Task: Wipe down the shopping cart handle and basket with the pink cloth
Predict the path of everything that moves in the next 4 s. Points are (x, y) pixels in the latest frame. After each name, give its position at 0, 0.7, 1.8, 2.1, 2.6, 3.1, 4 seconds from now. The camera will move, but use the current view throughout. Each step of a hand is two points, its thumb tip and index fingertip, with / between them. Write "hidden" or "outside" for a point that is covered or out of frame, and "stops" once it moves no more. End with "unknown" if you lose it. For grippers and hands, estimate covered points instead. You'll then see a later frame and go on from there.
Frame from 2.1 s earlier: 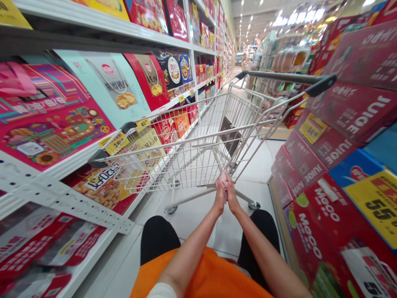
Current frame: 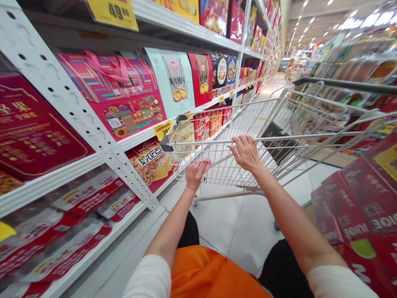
pink cloth: (203, 166) (211, 173) (203, 189) (209, 188) (219, 186) (238, 187) (218, 163)
metal wire shopping cart: (251, 145) (254, 148) (252, 148) (253, 146) (255, 142) (257, 139) (259, 142)
left hand: (201, 167)/(205, 163) (208, 175)/(211, 170) (202, 196)/(202, 185) unknown
right hand: (230, 147)/(230, 141) (226, 152)/(229, 149) (242, 165)/(241, 157) (240, 169)/(232, 162) (250, 166)/(241, 164) (255, 167)/(247, 166) (255, 168)/(249, 169)

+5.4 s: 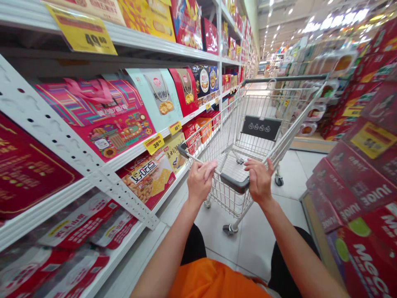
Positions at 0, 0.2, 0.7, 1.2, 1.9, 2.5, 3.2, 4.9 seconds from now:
pink cloth: (210, 169) (221, 176) (193, 156) (185, 152) (233, 176) (253, 190) (202, 172) (211, 171)
left hand: (213, 171)/(215, 164) (222, 179)/(225, 169) (190, 163)/(190, 151) (189, 150)/(194, 151) (236, 174)/(241, 173) (250, 199)/(259, 188) (208, 176)/(201, 168) (216, 174)/(210, 165)
right hand: (251, 173)/(244, 174) (250, 179)/(243, 186) (251, 179)/(246, 186) (255, 179)/(250, 187) (269, 182)/(256, 185) (277, 187)/(257, 170) (252, 177)/(246, 173) (254, 183)/(250, 179)

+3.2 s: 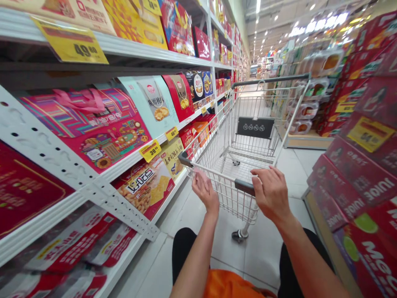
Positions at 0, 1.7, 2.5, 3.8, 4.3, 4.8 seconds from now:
pink cloth: (202, 176) (211, 176) (231, 183) hidden (228, 192) (215, 184)
metal wire shopping cart: (242, 144) (240, 145) (240, 150) (234, 151) stops
left hand: (208, 181)/(200, 173) (216, 178)/(209, 169) (236, 185)/(229, 174) unknown
right hand: (253, 179)/(247, 175) (256, 185)/(251, 181) (258, 165)/(247, 179) (234, 168)/(242, 181) (234, 170)/(240, 177) (236, 171)/(240, 176)

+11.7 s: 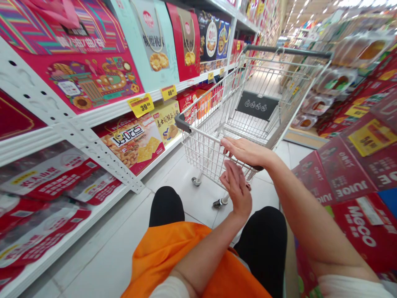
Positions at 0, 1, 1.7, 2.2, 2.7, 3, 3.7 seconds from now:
pink cloth: (234, 173) (255, 180) (248, 187) (238, 184) (238, 186) (220, 180) (220, 170)
metal wire shopping cart: (243, 121) (243, 122) (244, 122) (243, 122) (240, 124) (238, 124) (232, 124)
left hand: (237, 178)/(225, 165) (254, 189)/(264, 182) (249, 195)/(258, 195) (244, 190)/(245, 191) (244, 191)/(241, 190) (222, 182)/(222, 182) (225, 172)/(224, 174)
right hand: (220, 140)/(224, 154) (220, 140)/(224, 154) (220, 140)/(223, 154) (221, 140)/(222, 153) (220, 140)/(223, 154) (221, 148)/(231, 149) (222, 147)/(231, 150)

